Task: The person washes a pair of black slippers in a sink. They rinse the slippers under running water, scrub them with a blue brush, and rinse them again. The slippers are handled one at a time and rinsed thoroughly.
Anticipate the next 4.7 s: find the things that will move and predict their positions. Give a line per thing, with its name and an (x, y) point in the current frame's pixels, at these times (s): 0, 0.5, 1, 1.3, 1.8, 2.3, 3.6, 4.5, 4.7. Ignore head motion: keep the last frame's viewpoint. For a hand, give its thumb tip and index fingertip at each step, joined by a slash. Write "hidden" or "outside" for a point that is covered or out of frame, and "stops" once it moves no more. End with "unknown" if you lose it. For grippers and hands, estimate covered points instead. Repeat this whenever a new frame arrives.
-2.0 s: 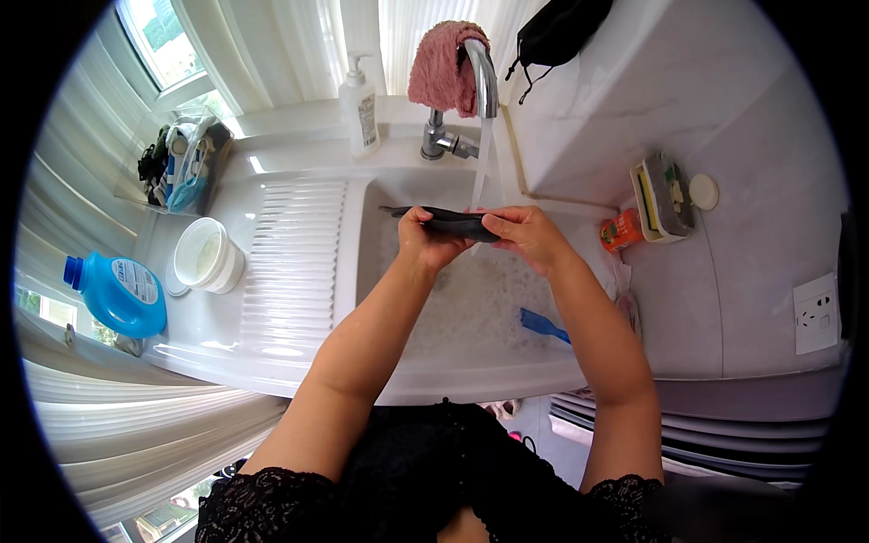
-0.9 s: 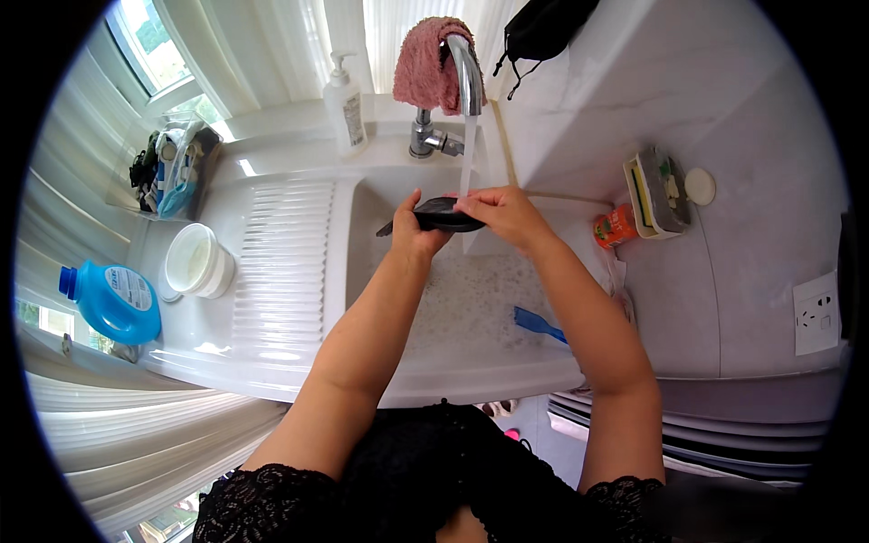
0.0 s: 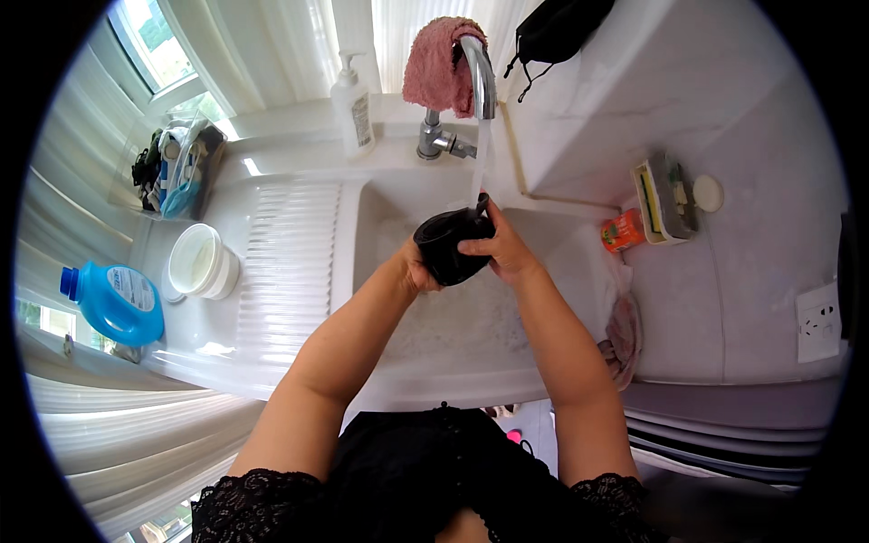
black slipper: (451, 244) (452, 233) (453, 270) (460, 234) (486, 233) (462, 207) (451, 241) (462, 257) (459, 257)
left hand: (459, 211)/(480, 221) (437, 198)/(438, 219) (457, 220)/(455, 231) (446, 191)/(445, 210) (465, 195)/(464, 213) (418, 171)/(420, 200) (448, 200)/(448, 218) (462, 210)/(462, 225) (457, 205)/(450, 219)
right hand: (462, 246)/(471, 195) (444, 202)/(453, 211) (468, 217)/(458, 222) (482, 200)/(470, 211) (520, 203)/(501, 213) (467, 216)/(503, 196) (468, 201)/(474, 203) (476, 209)/(468, 225) (474, 208)/(463, 222)

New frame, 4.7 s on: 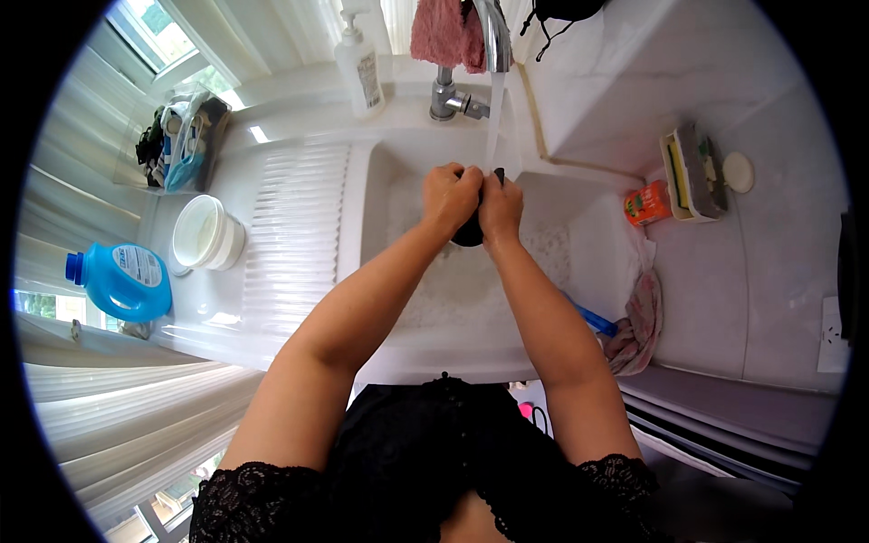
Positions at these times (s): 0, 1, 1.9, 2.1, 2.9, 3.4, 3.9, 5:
black slipper: (472, 221) (490, 192) (475, 209) (474, 217) (489, 203) (475, 194) (463, 197) (484, 188)
left hand: (470, 166)/(463, 181) (483, 194)/(467, 160) (466, 158)/(469, 184) (479, 162)/(476, 176) (476, 163)/(480, 177) (475, 193)/(460, 166) (475, 196)/(450, 167) (470, 134)/(473, 150)
right hand: (489, 170)/(478, 184) (502, 198)/(509, 173) (487, 159)/(486, 172) (493, 155)/(480, 170) (526, 162)/(525, 165) (500, 172)/(510, 150) (502, 131)/(478, 145) (491, 129)/(486, 146)

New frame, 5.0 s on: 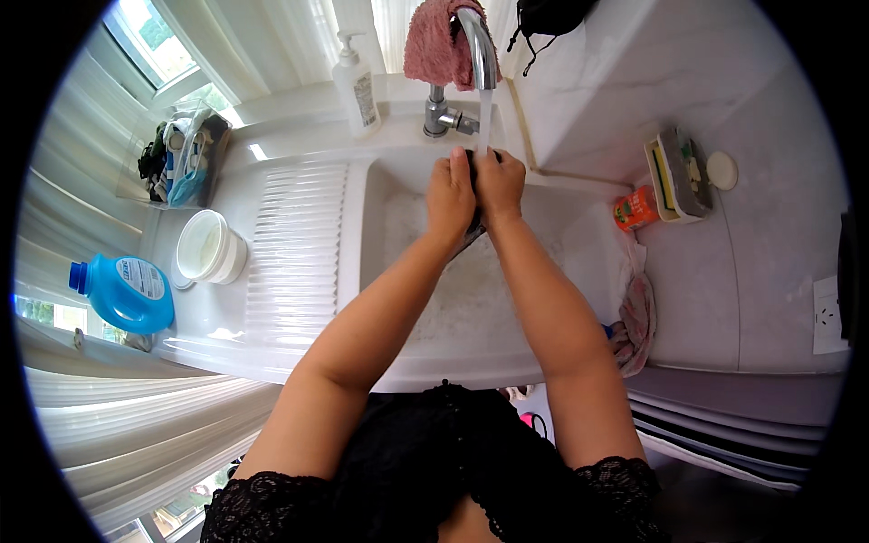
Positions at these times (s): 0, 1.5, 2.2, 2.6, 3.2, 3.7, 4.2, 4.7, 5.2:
black slipper: (475, 201) (455, 191) (458, 216) (478, 203) (462, 226) (449, 201) (435, 185) (439, 180) (475, 214)
left hand: (461, 150)/(464, 166) (426, 163)/(459, 177) (443, 169)/(451, 195) (477, 153)/(472, 170) (451, 145)/(450, 168) (430, 160)/(440, 181) (390, 155)/(416, 162) (403, 152)/(417, 158) (450, 194)/(478, 195)
right hand: (480, 144)/(477, 161) (479, 165)/(472, 185) (465, 161)/(468, 176) (501, 140)/(498, 153) (474, 148)/(465, 172) (442, 182)/(461, 197) (479, 180)/(463, 218) (485, 180)/(475, 200) (526, 190)/(477, 184)

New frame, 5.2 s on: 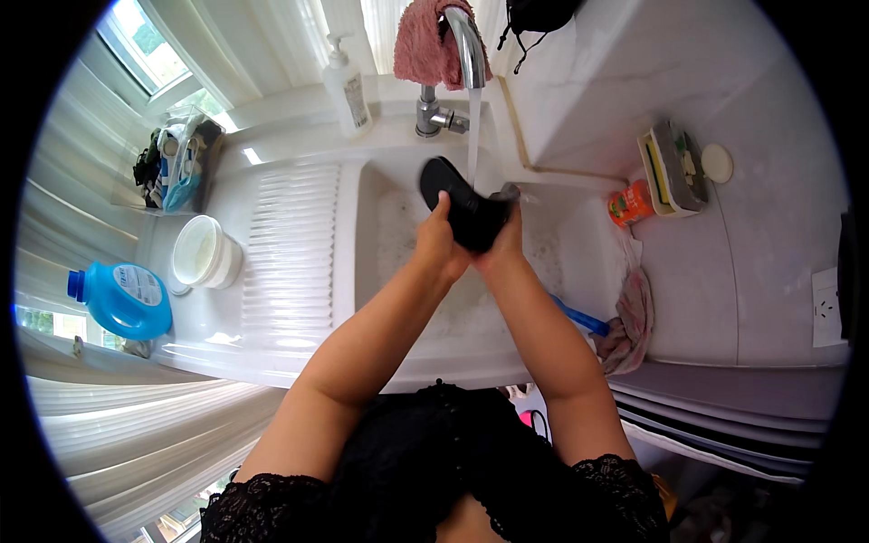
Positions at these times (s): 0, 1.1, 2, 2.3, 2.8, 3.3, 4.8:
black slipper: (468, 213) (452, 263) (471, 195) (469, 207) (477, 175) (485, 191) (406, 177)
left hand: (443, 193)/(471, 194) (477, 205)/(458, 213) (472, 214)/(458, 203) (472, 220)/(455, 203) (453, 200)/(450, 191) (437, 203)/(453, 199) (389, 175)/(398, 165)
right hand: (519, 187)/(471, 183) (492, 152)/(482, 177) (501, 129)/(491, 146) (490, 139)/(484, 153) (533, 100)/(500, 112) (546, 128)/(520, 135) (449, 212)/(452, 190)

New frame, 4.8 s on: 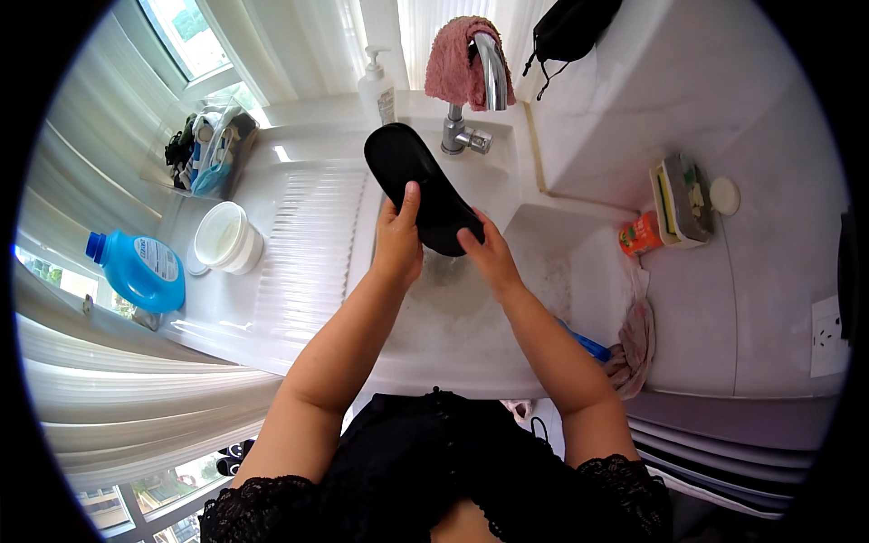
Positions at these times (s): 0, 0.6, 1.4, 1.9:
black slipper: (426, 190) (429, 235) (443, 232) (451, 246)
left hand: (410, 186)/(420, 179) (377, 198)/(382, 213) (435, 205)/(425, 207) (445, 197)/(458, 211)
right hand: (463, 227)/(468, 207) (445, 226)/(454, 211) (450, 210)/(453, 203) (471, 203)/(462, 230)

